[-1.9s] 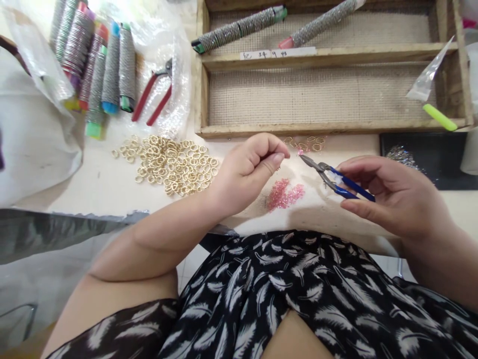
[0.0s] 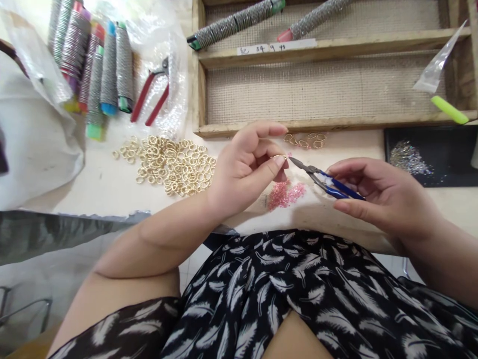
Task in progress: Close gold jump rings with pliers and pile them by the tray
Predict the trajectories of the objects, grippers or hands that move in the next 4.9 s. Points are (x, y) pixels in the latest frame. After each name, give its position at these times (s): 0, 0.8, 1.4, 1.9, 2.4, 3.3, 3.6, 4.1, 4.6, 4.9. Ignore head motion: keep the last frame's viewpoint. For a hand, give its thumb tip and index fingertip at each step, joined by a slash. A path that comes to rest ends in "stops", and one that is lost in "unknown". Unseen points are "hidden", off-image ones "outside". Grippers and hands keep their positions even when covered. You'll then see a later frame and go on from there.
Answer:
small pink bead: (289, 155) (286, 160) stops
left hand: (289, 161)/(285, 134) (285, 164)/(286, 140) (282, 167)/(286, 144) (283, 166)/(286, 144) (285, 163)/(289, 142) (288, 162)/(287, 142) (286, 167)/(287, 145) (283, 166)/(288, 145) (288, 166)/(291, 148) (289, 165)/(292, 148)

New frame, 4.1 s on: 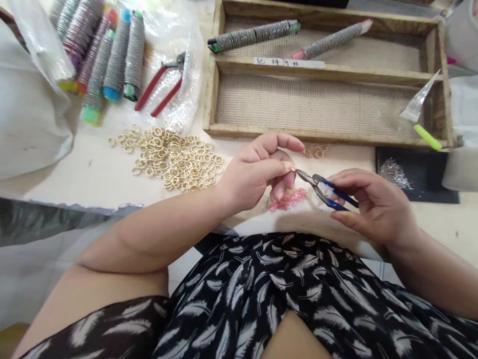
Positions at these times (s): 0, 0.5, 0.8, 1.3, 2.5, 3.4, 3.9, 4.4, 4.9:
gold jump ring: (293, 169) (293, 168) (294, 167) (300, 161) (301, 162) (298, 159) (294, 155) stops
small pink bead: (294, 169) (294, 167) (295, 166) (302, 158) hidden hidden (296, 156) (294, 158) hidden
left hand: (292, 170)/(298, 151) (296, 170)/(300, 154) (297, 170)/(301, 154) (309, 174)/(296, 163) (309, 167)/(297, 165) (299, 164)/(292, 162) (280, 165)/(287, 169) (277, 169)/(284, 168) (284, 165)/(288, 169)
right hand: (328, 216)/(332, 186) (326, 214)/(332, 188) (326, 212)/(331, 186) (334, 211)/(335, 182) (330, 211)/(334, 182) (323, 208)/(332, 176) (324, 207)/(330, 180) stops

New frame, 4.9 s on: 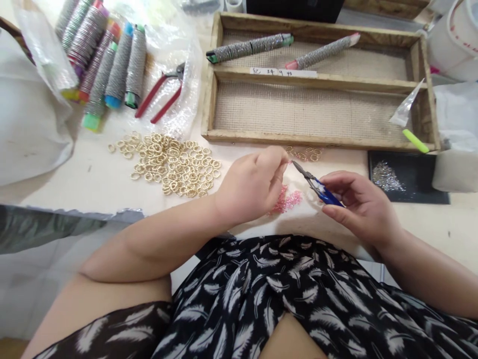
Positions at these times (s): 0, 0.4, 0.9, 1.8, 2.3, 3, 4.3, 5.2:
left hand: (279, 169)/(283, 173) (288, 165)/(282, 162) (290, 163)/(289, 163) (292, 166)/(283, 168) (296, 166)/(283, 166) (308, 163)/(290, 168) (309, 167)/(287, 171) (287, 168)/(285, 173)
right hand: (318, 208)/(323, 185) (318, 207)/(321, 183) (317, 206)/(324, 184) (319, 211)/(323, 182) (316, 213)/(315, 185) (316, 212)/(312, 186) stops

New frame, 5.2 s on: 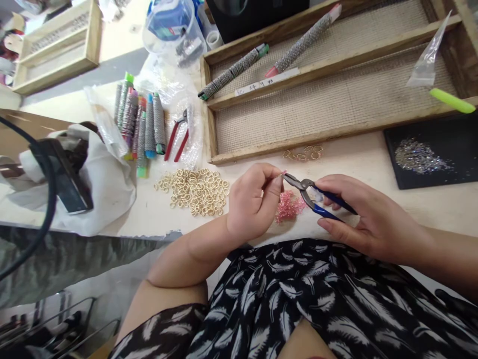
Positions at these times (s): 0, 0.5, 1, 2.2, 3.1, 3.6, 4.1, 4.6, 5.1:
gold jump ring: (283, 175) (283, 175) (282, 177) (282, 174) (283, 179) (283, 184) stops
left hand: (279, 177)/(281, 182) (280, 179)/(282, 182) (278, 182)/(281, 188) (293, 179)/(280, 179) (287, 182)/(280, 185) stops
right hand: (319, 219)/(313, 192) (318, 221)/(309, 192) (317, 222)/(306, 196) (320, 219)/(306, 195) (323, 225)/(309, 196) (324, 226)/(309, 199) (322, 227)/(309, 206) (324, 230)/(306, 209) (328, 225)/(312, 209)

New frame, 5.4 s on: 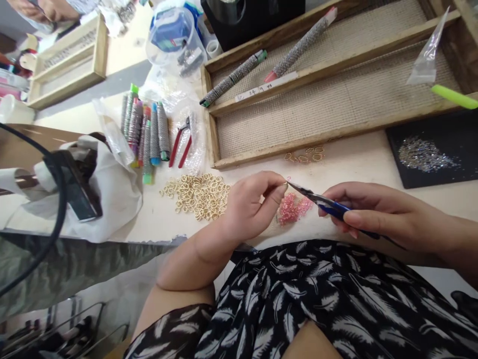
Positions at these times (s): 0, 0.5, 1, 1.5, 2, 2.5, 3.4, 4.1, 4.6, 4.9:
blue-handled pliers: (329, 206) (335, 211) (322, 201) (319, 202) (319, 202) (317, 201) (316, 202) (315, 202) (319, 203) (325, 201)
left hand: (285, 186)/(285, 193) (278, 191)/(285, 195) (287, 181)/(282, 191) (285, 182)/(281, 190) (282, 185)/(280, 193) (285, 183)/(281, 190) (288, 186)/(281, 189) (286, 186)/(280, 192) (285, 179)/(277, 185) (284, 178)/(276, 184)
right hand: (336, 219)/(319, 215) (334, 214)/(323, 217) (328, 228)/(312, 202) (328, 227)/(310, 204) (326, 226)/(311, 204) (325, 224)/(312, 207) (324, 225)/(310, 211) (323, 225)/(309, 211) (331, 225)/(312, 215) (334, 219)/(316, 210)

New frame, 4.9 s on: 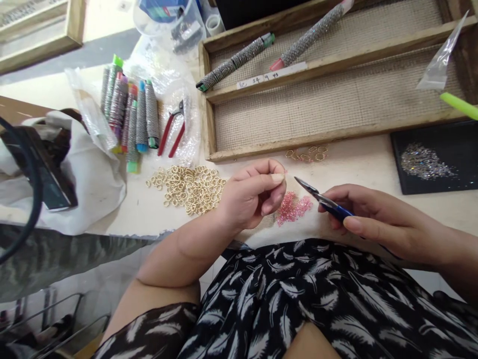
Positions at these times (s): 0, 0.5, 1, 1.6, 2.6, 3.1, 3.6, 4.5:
blue-handled pliers: (329, 204) (342, 201) (353, 196) (337, 204) (337, 199) (336, 199) (337, 203) (354, 207)
gold jump ring: (285, 175) (286, 169) (300, 151) hidden hidden hidden hidden hidden
left hand: (289, 178)/(278, 183) (290, 173)/(280, 177) (282, 166)/(304, 146) (264, 180)/(270, 183) (288, 183)/(279, 182) (289, 191)/(293, 183) (290, 188)/(297, 189) (282, 179)/(281, 186)
right hand: (338, 224)/(317, 212) (348, 213)/(329, 203) (346, 218)/(337, 185) (345, 219)/(327, 196) (340, 219)/(325, 187) (339, 223)/(319, 195) (340, 227)/(322, 198) (358, 224)/(342, 199)

